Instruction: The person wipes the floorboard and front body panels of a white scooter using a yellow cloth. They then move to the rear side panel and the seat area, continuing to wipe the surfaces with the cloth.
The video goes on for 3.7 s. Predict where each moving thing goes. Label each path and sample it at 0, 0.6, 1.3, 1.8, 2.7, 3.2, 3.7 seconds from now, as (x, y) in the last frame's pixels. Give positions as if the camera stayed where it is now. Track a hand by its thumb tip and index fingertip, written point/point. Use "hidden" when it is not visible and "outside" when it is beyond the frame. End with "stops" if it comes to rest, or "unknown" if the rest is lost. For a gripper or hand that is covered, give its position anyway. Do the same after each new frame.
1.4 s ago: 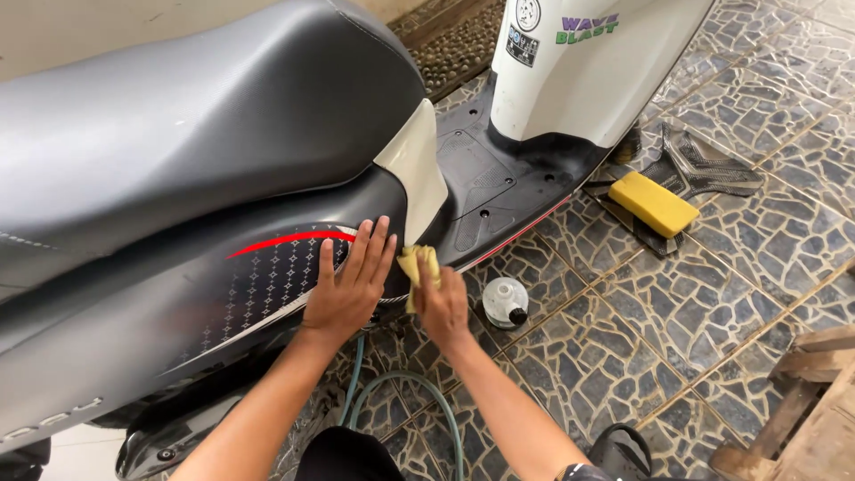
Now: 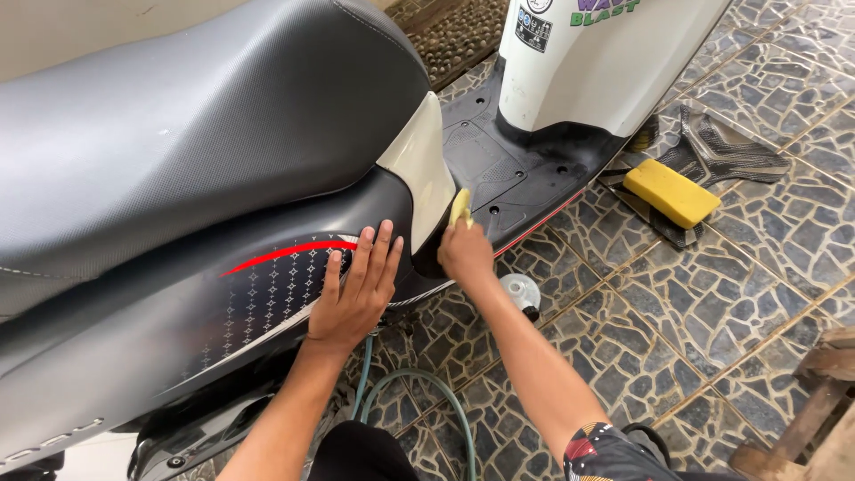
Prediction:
yellow cloth: (460, 207) (425, 262) (396, 306) (391, 313) (395, 315) stops
right hand: (447, 230)/(456, 230) (419, 284)/(426, 259) (396, 322)/(386, 304) (391, 330)/(377, 313) (401, 330)/(387, 314) (405, 340)/(390, 320) (396, 338)/(383, 316)

